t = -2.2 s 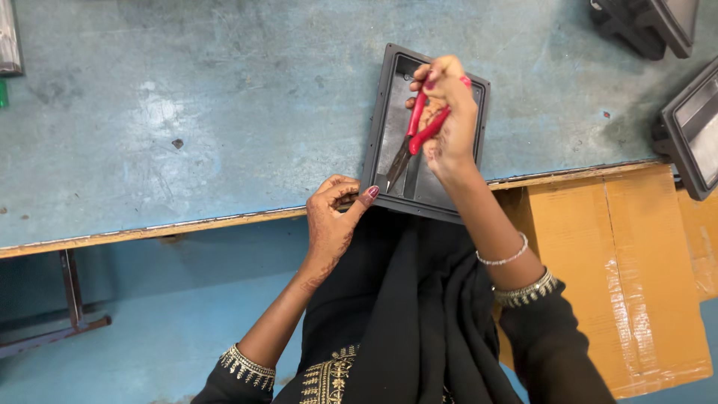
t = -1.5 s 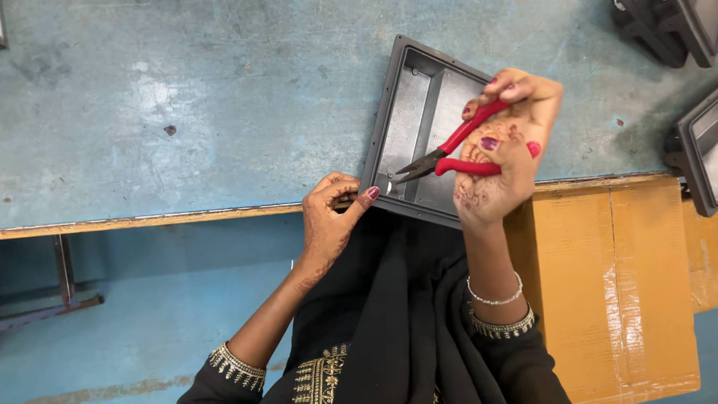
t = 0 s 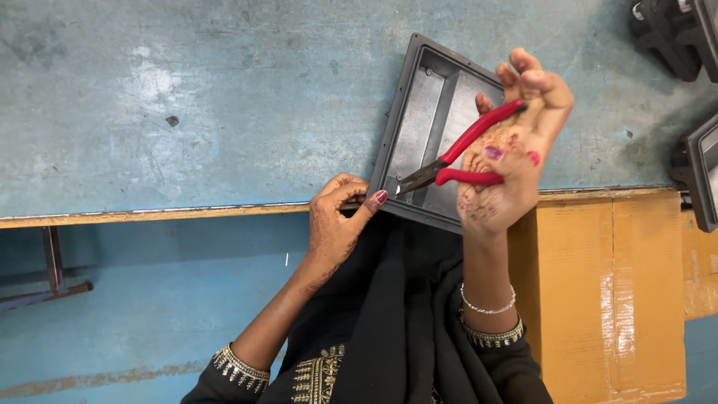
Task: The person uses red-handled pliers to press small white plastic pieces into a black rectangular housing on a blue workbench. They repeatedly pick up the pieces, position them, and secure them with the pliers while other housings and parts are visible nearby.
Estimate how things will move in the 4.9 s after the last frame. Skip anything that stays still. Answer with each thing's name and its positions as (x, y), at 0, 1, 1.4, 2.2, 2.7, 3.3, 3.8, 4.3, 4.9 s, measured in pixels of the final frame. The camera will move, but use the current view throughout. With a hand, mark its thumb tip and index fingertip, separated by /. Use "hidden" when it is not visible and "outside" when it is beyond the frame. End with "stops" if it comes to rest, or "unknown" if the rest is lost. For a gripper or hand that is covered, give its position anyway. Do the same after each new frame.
red-handled pliers: (447, 168) (432, 189) (433, 144) (515, 173) (471, 252) (463, 202) (468, 184) (454, 180) (445, 184)
black rectangular housing: (447, 135) (444, 132) (447, 136) (445, 155) (451, 151) stops
left hand: (383, 195)/(375, 194) (384, 194)/(377, 194) (384, 197)/(378, 196) (382, 200)/(372, 193) (454, 252)/(460, 222) (467, 189)/(472, 172) (480, 166)/(483, 151) (457, 163)/(465, 152) (460, 169)/(461, 161)
right hand: (493, 153)/(531, 84) (454, 197)/(458, 189) (469, 87)/(468, 102) (607, 177)/(602, 181) (557, 276)/(552, 270) (492, 258)/(558, 127) (497, 213)/(526, 127) (484, 191)/(512, 108) (478, 191)/(495, 129)

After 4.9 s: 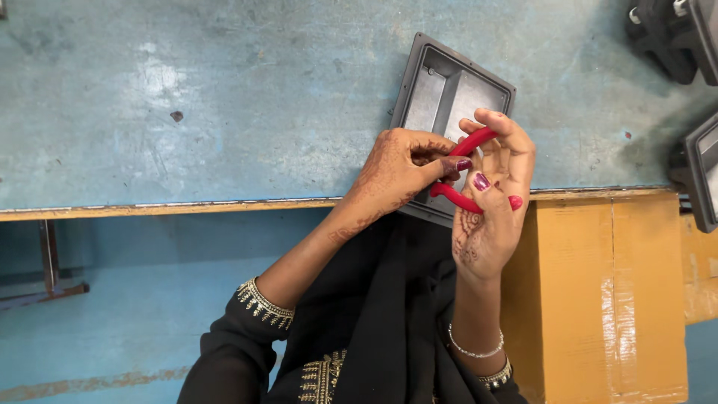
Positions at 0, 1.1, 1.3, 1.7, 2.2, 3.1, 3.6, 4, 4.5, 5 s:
red-handled pliers: (445, 177) (444, 187) (444, 170) (423, 133) (428, 145) (445, 183) (429, 174) (424, 138) (446, 129) (492, 183)
black rectangular housing: (449, 135) (451, 133) (447, 136) (447, 141) (443, 148) (444, 138) (445, 134) (450, 140) (448, 146) (451, 149)
left hand: (460, 164)/(461, 156) (390, 197)/(374, 199) (389, 198)/(373, 202) (385, 196)/(368, 200) (374, 194)/(358, 195) (382, 196)/(368, 198) (386, 197)/(371, 199) (388, 199)/(374, 204) (388, 196)/(374, 199) (381, 194)/(363, 168)
right hand: (477, 182)/(494, 122) (462, 190)/(488, 136) (477, 154)/(482, 99) (440, 76)/(430, 64) (447, 102)/(447, 64) (471, 195)/(494, 119) (426, 181)/(450, 119) (439, 83)/(436, 64) (482, 68)/(474, 54) (573, 151)/(575, 116)

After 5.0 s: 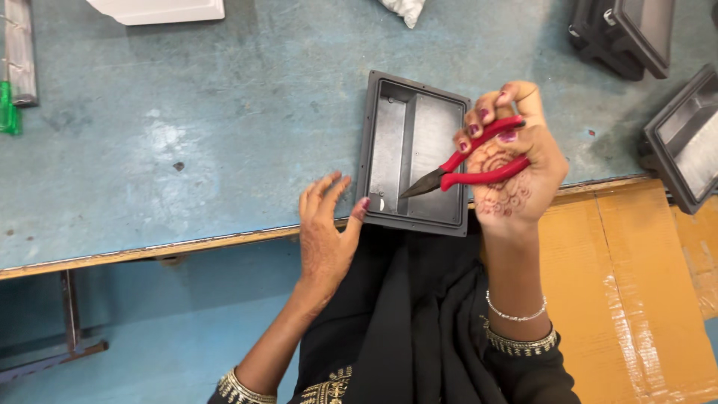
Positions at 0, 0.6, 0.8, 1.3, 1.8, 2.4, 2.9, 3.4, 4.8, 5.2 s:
red-handled pliers: (454, 172) (428, 178) (424, 183) (421, 183) (418, 181) (410, 191) (394, 219) (400, 182) (416, 169) (407, 170)
black rectangular housing: (414, 154) (414, 154) (414, 154) (414, 154) (414, 154) (410, 142) (392, 175) (382, 190) (406, 165) (406, 165)
left hand: (366, 199)/(348, 180) (413, 158)/(414, 167) (416, 151)/(418, 164) (428, 150)/(430, 149) (426, 148)/(426, 155) (361, 199)/(350, 190) (362, 221)/(351, 225) (357, 227)/(351, 234) (401, 178)/(401, 156) (405, 160)/(407, 147)
right hand: (511, 134)/(507, 107) (470, 172)/(474, 77) (449, 177)/(456, 93) (446, 173)/(461, 91) (447, 174)/(456, 99) (435, 195)/(438, 159) (428, 212)/(438, 170) (438, 131)/(424, 126) (425, 145)/(429, 121) (416, 183)/(411, 111)

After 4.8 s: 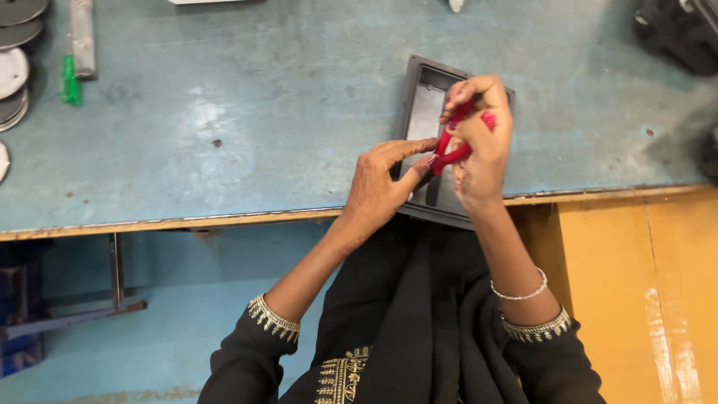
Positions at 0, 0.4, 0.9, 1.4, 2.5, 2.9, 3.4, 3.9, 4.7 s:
red-handled pliers: (445, 151) (437, 151) (427, 166) (419, 179) (420, 139) (411, 132) (451, 157) (453, 153) (447, 169)
black rectangular housing: (453, 144) (453, 144) (453, 144) (453, 144) (438, 142) (440, 140) stops
left hand: (429, 161)/(430, 138) (435, 142)/(437, 128) (431, 146)/(437, 135) (409, 161)/(402, 141) (378, 202)/(373, 196) (382, 198)/(373, 193) (435, 159)/(437, 139) (452, 132)/(453, 129) (449, 153)/(453, 143)
right hand: (458, 126)/(463, 99) (445, 165)/(445, 86) (441, 189)/(443, 109) (415, 186)/(445, 123) (417, 115)/(416, 86) (410, 77)/(413, 79) (458, 136)/(470, 107) (450, 172)/(520, 74) (459, 176)/(486, 116)

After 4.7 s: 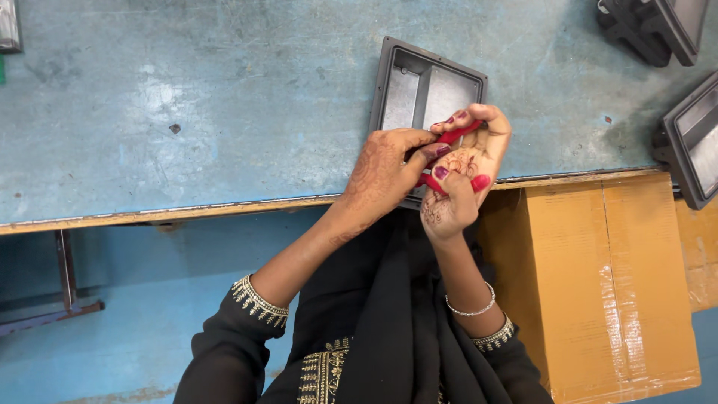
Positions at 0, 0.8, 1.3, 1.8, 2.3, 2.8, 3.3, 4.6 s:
red-handled pliers: (432, 165) (429, 164) (428, 163) (419, 173) (415, 182) (412, 167) (417, 146) (418, 152)
left hand: (435, 149)/(438, 137) (435, 139)/(441, 128) (435, 136)/(442, 128) (372, 172)/(362, 161) (377, 194)/(364, 188) stops
right hand: (446, 174)/(474, 111) (442, 168)/(498, 85) (446, 167)/(492, 86) (431, 180)/(466, 109) (417, 184)/(459, 135) (422, 148)/(446, 99) (434, 111)/(441, 66) (435, 117)/(445, 75)

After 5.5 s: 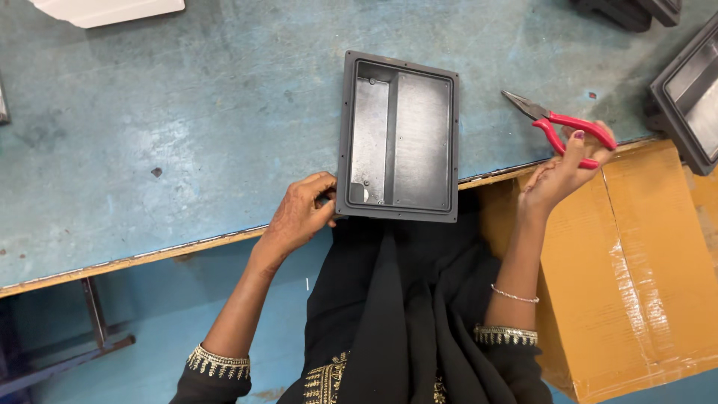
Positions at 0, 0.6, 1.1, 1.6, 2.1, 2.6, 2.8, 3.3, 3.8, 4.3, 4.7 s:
red-handled pliers: (550, 120) (505, 119) (517, 102) stops
black rectangular housing: (399, 137) (401, 134) (408, 133) (446, 86) outside outside stops
black rectangular housing: (689, 99) (689, 99) (689, 99) (689, 99) (689, 99) (689, 99) outside outside (485, 102) (419, 119) (378, 125)
left hand: (337, 198)/(342, 192) (327, 198)/(335, 188) (313, 113)/(325, 117) (319, 29)/(329, 35) (327, 28)/(335, 34) (333, 28)/(339, 35) (339, 30)/(343, 36) (340, 31)/(347, 36) (369, 103)/(369, 80) (320, 117)/(314, 86) (295, 142)/(272, 84)
right hand: (574, 142)/(590, 131) (517, 152)/(522, 124) (446, 193)/(427, 195) (495, 148)/(477, 152) outside (623, 63)/(685, 46) (642, 94)/(664, 72) outside (623, 74)/(596, 107) (547, 123)/(512, 84) (481, 159)/(470, 116)

